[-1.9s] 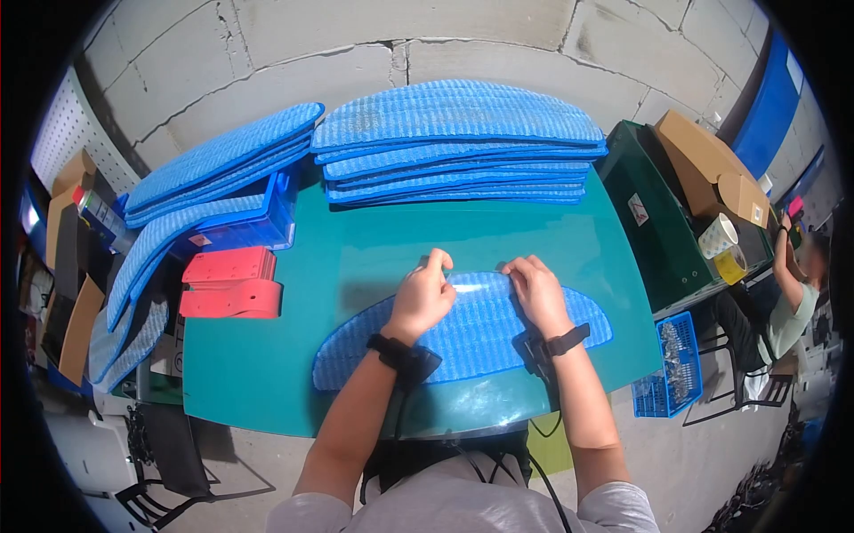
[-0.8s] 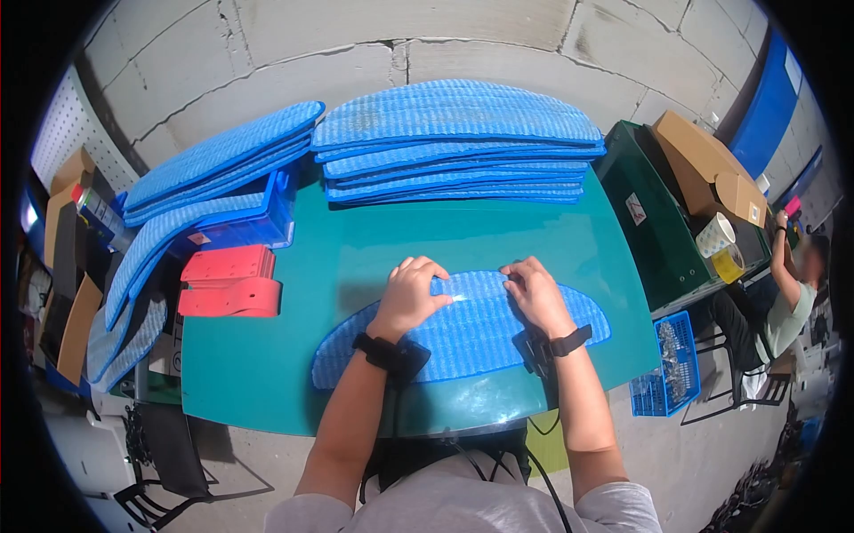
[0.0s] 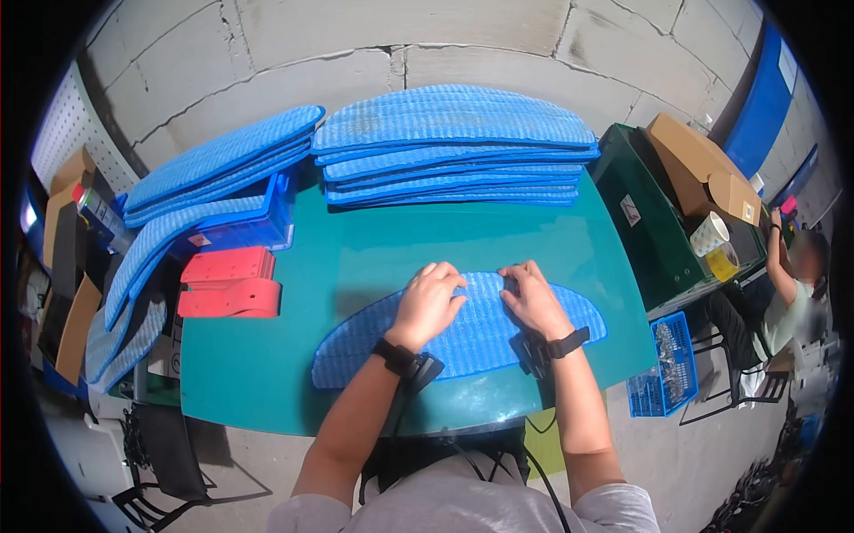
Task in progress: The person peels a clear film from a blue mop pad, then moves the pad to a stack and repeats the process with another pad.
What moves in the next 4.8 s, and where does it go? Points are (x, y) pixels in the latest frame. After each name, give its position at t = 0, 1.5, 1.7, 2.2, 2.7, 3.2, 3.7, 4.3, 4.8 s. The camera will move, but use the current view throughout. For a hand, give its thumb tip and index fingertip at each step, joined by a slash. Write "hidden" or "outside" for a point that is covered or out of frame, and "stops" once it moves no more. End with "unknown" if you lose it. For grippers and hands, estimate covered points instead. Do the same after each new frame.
clear adhesive film strip: (482, 284) (480, 297) (484, 300) (427, 293) (427, 295) (423, 299) (422, 302) (425, 301) (417, 308)
left hand: (461, 300)/(464, 284) (450, 297)/(447, 290) (449, 304)/(444, 309) (398, 302)/(386, 311) (411, 313)/(406, 299) (409, 321)/(399, 301) (398, 329)/(378, 317) (413, 327)/(397, 298) (412, 328)/(401, 296)
right hand: (502, 295)/(503, 273) (503, 307)/(507, 287) (517, 293)/(524, 275) (457, 285)/(462, 280) (456, 289)/(446, 286) (446, 303)/(450, 285) (455, 299)/(451, 286) (452, 294)/(454, 283) (441, 316)/(437, 311)

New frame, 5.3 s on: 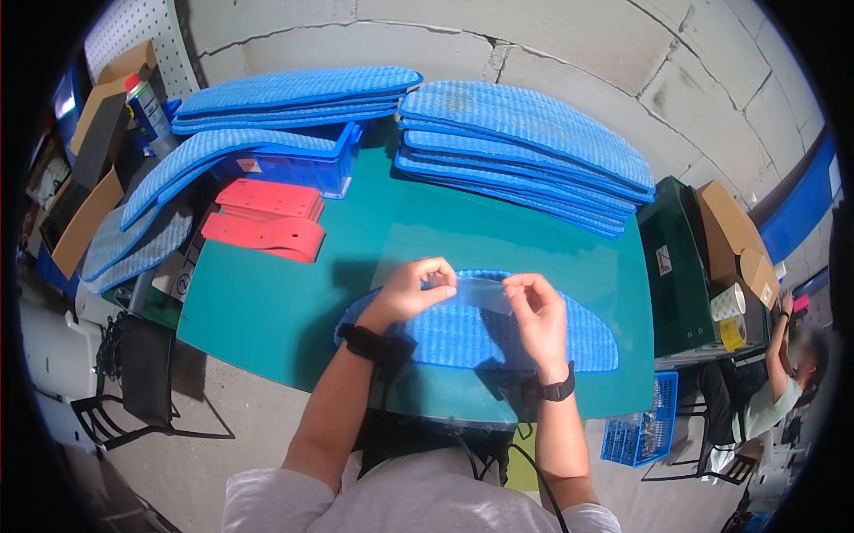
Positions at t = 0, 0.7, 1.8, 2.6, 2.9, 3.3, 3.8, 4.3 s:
clear adhesive film strip: (482, 293) (476, 315) (472, 322) (471, 320) (470, 321) (467, 319) (481, 327) (600, 328)
left hand: (454, 295)/(449, 288) (448, 320)/(447, 310) (441, 332)/(434, 304) (439, 332)/(443, 289) (441, 332)/(444, 289) (442, 332)/(444, 291) (441, 332)/(444, 293) (471, 352)/(469, 337)
right hand: (507, 289)/(505, 283) (505, 326)/(505, 319) (492, 340)/(505, 317) (508, 332)/(510, 319) (506, 328)/(519, 320) (501, 330)/(509, 329) (519, 332)/(527, 333) (614, 333)/(615, 335)

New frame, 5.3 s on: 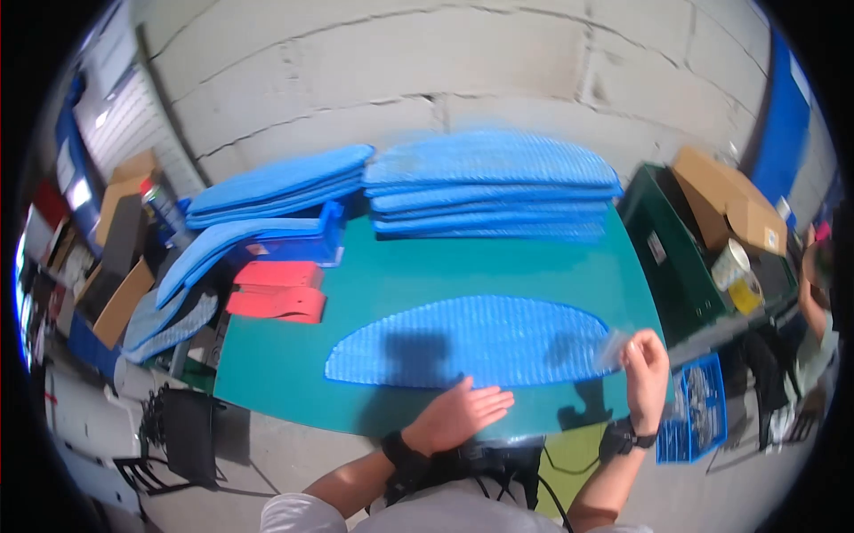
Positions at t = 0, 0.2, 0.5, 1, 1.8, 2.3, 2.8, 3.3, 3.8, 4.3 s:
blue striped mop pad: (474, 342) (474, 342) (439, 328) (358, 204) (273, 172) stops
clear adhesive film strip: (611, 349) (598, 348) (615, 349) (666, 340) (644, 363) (630, 360) (624, 365) (642, 386) (635, 372) (592, 353)
stained blue striped mop pad: (492, 163) (492, 163) (492, 163) (492, 163) (492, 163) (492, 163) (492, 163) (496, 156) (482, 325) (478, 333)
left hand: (491, 420)/(504, 397) (483, 383)/(519, 394) (464, 355)/(480, 356) (367, 241)/(371, 215) (271, 165)/(273, 171) (278, 173)/(287, 187) (437, 168)/(449, 186) (449, 153)/(465, 160) (414, 338)/(433, 359) (534, 353)/(531, 362)
right hand: (626, 343)/(629, 347) (619, 343)/(623, 347) (633, 346)/(637, 348) (679, 345)/(677, 349) (658, 364)/(656, 368) (645, 361)/(645, 365) (642, 365)/(645, 368) (660, 385)/(661, 389) (651, 370)/(651, 371) (607, 349)/(610, 352)

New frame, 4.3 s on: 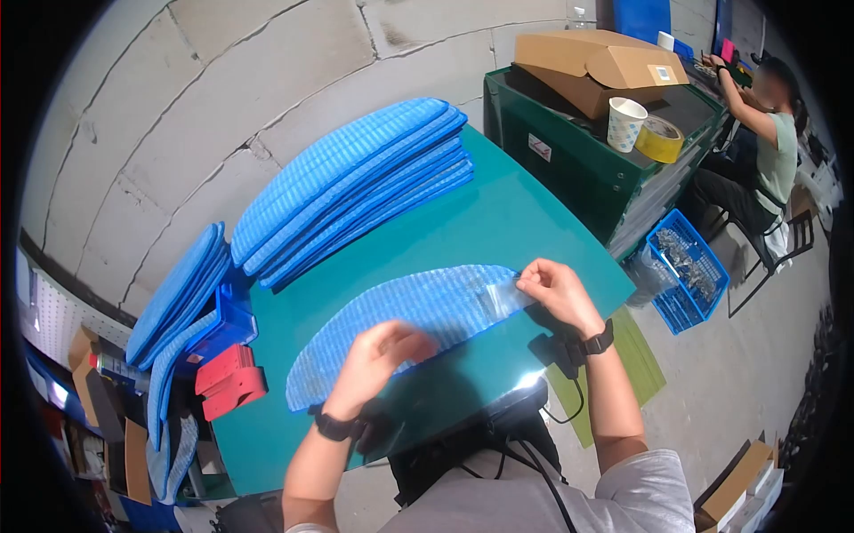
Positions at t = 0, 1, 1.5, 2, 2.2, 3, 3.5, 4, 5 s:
clear adhesive film strip: (504, 296) (503, 298) (501, 298) (500, 299) (496, 297) (488, 302) stops
left hand: (419, 338)/(426, 345) (492, 320)/(489, 311) (489, 315)/(489, 307) (484, 311)/(479, 308) (480, 312)/(463, 314) (470, 331)/(460, 312) (471, 333)/(454, 313) stops
right hand: (519, 283)/(525, 285) (515, 286)/(522, 282) (516, 286)/(522, 283) (517, 285)/(524, 282) (517, 284)/(524, 282) (499, 301)/(522, 281) (498, 287)/(519, 277) (506, 277)/(524, 274) (515, 308)/(518, 305)

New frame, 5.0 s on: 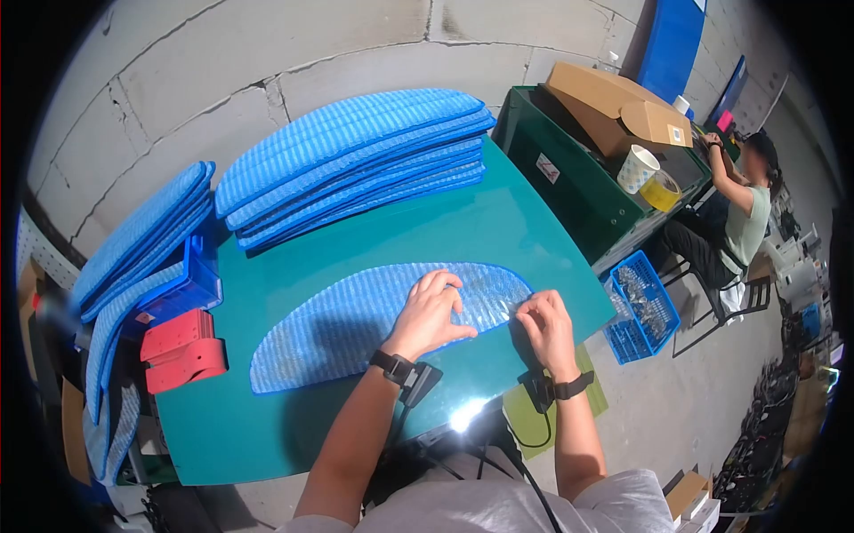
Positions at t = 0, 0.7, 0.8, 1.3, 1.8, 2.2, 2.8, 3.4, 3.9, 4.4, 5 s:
clear adhesive film strip: (491, 306) (491, 337) (493, 336) (491, 287) (476, 282) (469, 282) (467, 287) (462, 294) (467, 293) (468, 292) (466, 309)
left hand: (470, 334)/(451, 314) (471, 330)/(454, 307) (470, 327)/(457, 305) (458, 295)/(449, 296) (451, 297)/(444, 289) (443, 303)/(445, 287) (458, 304)/(445, 294) (460, 310)/(439, 294) (457, 314)/(433, 294) (458, 314)/(442, 286) (455, 311)/(443, 290)
right hand: (521, 314)/(525, 311) (512, 360)/(516, 356) (514, 358)/(519, 354) (528, 276)/(533, 276) (504, 274)/(504, 266) (494, 278)/(496, 271) (481, 292)/(498, 275) (473, 285)/(497, 275) (496, 277)/(505, 268) (502, 284)/(507, 271) (491, 321)/(493, 317)

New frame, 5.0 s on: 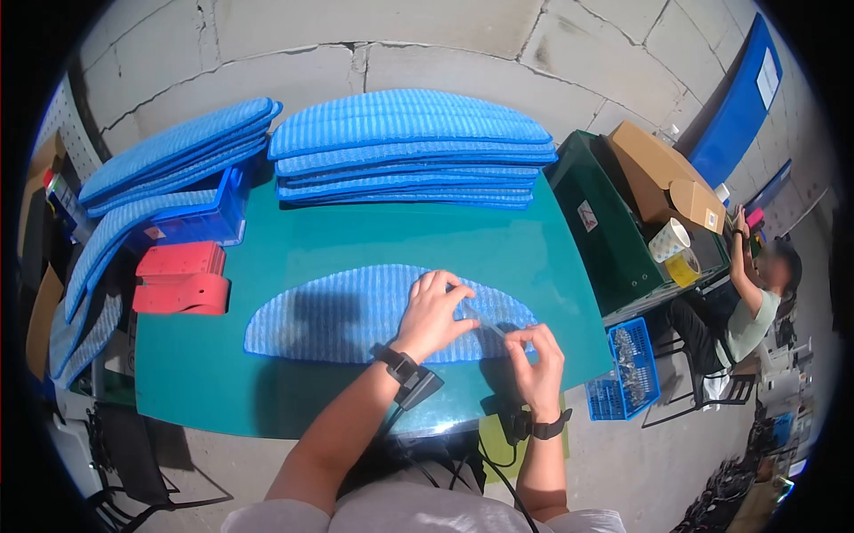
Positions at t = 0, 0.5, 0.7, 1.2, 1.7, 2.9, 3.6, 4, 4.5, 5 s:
clear adhesive film strip: (488, 325) (493, 294) (475, 288) (462, 295) (460, 297) (470, 298) (469, 327) stops
left hand: (474, 324)/(469, 301) (462, 298)/(454, 301) (446, 289)/(437, 290) (433, 293)/(436, 286) (423, 304)/(431, 292) (439, 315)/(436, 281) (437, 323)/(435, 323) (430, 320)/(434, 317) (426, 324)/(433, 319) (433, 320)/(442, 321)
right hand: (510, 342)/(514, 339) (528, 291)/(536, 285) (504, 287)/(518, 283) (491, 295)/(486, 286) (493, 300)/(489, 292) (479, 311)/(484, 290) (500, 317)/(507, 313) (497, 318)/(508, 318) (501, 321)/(509, 325) (511, 325)/(500, 318)

